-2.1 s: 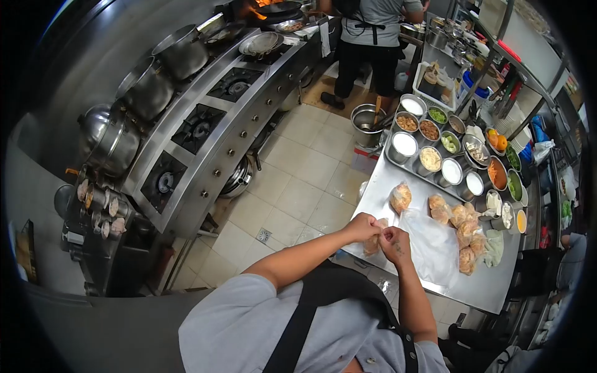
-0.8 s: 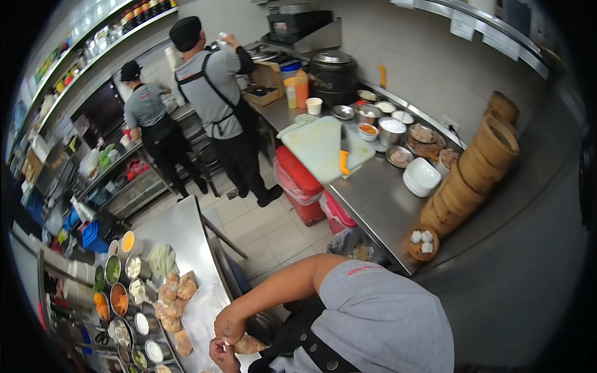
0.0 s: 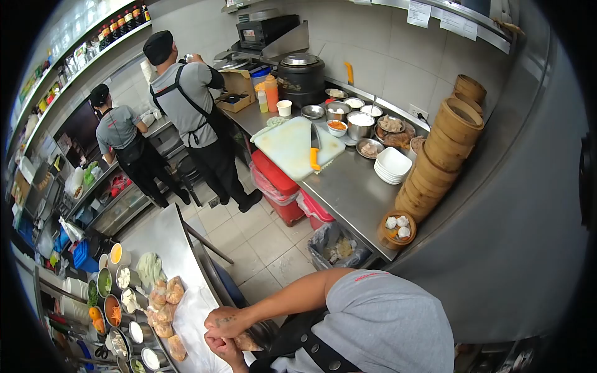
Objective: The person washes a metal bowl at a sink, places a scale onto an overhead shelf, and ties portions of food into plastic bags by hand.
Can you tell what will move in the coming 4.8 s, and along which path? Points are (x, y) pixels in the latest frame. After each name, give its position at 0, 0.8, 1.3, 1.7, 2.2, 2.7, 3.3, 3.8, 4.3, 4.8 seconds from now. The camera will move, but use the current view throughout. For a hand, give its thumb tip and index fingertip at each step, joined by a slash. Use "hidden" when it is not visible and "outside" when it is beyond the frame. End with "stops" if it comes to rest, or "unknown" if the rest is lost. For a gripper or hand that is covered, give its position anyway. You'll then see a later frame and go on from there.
large clear plastic bag: (196, 322) (196, 322) (203, 333) outside outside outside (203, 361) (205, 363) stops
bagged food portion: (246, 341) outside outside outside outside outside (197, 364) (193, 364) hidden hidden
bagged food portion: (176, 348) (176, 348) (176, 348) (176, 348) (176, 348) (176, 348) (176, 351) outside hidden hidden
bagged food portion: (174, 290) (174, 290) (174, 290) (174, 290) (174, 290) (174, 290) (174, 290) (174, 290) (176, 310) (206, 364)
left hand: (223, 332)/(220, 332) outside outside outside outside outside outside outside outside outside
right hand: (214, 335)/(223, 332) (203, 298)/(203, 290) (177, 298)/(179, 294) outside outside outside (177, 347)/(168, 347) (179, 336)/(171, 333) (168, 313)/(161, 314) (161, 309)/(143, 303)

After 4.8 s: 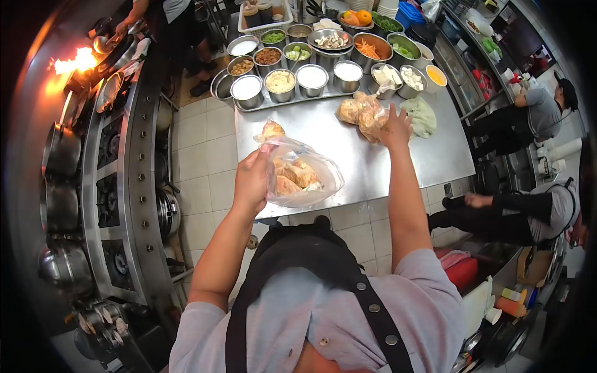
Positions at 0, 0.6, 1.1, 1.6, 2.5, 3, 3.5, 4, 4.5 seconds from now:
large clear plastic bag: (302, 175) (298, 173) (289, 175) (289, 169) (290, 172) (289, 172) (284, 171) (281, 180) (291, 163)
bagged food portion: (386, 126) (313, 151) (284, 177) hidden hidden hidden hidden hidden hidden
bagged food portion: hidden (391, 127) (399, 126) (278, 152) (274, 152) (270, 149) hidden hidden hidden
bagged food portion: (349, 111) (349, 111) (349, 111) (349, 111) (347, 111) (296, 159) (278, 164) hidden hidden
left hand: (266, 144)/(279, 145) (259, 138)/(274, 139) (256, 144)/(271, 145) (257, 143)/(271, 142) (257, 143)/(273, 145) (256, 138)/(270, 136) (254, 144)/(268, 142) (237, 156)/(249, 162) (231, 141)/(247, 155)
right hand: (380, 127)/(391, 107) (330, 157)/(334, 136) (395, 130)/(401, 120) (350, 124)/(361, 113) (346, 113)/(352, 98) (315, 151)/(317, 137) (362, 111)/(371, 104) (317, 195)/(324, 186) (333, 131)/(347, 135)

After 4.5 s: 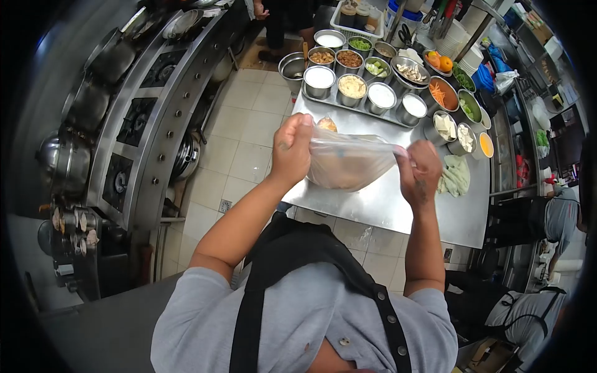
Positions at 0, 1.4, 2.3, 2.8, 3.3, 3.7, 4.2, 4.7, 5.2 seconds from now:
large clear plastic bag: (349, 160) (329, 183) (360, 205) (361, 202) (357, 196) (350, 187) stops
left hand: (305, 116)/(311, 136) (315, 202)/(298, 212) (362, 203)/(357, 206) (354, 184)/(358, 177) (354, 167)/(356, 170) (345, 186)/(350, 186) (331, 183)/(326, 184) (354, 190)/(352, 188) (354, 185)/(352, 185)
right hand: (393, 151)/(403, 160) (353, 205)/(354, 206) (371, 194)/(373, 188) (360, 175)/(363, 164) (361, 188)/(366, 177) (358, 190)/(359, 188) (374, 198)/(373, 199) (361, 179)/(356, 182) (360, 187)/(360, 183)

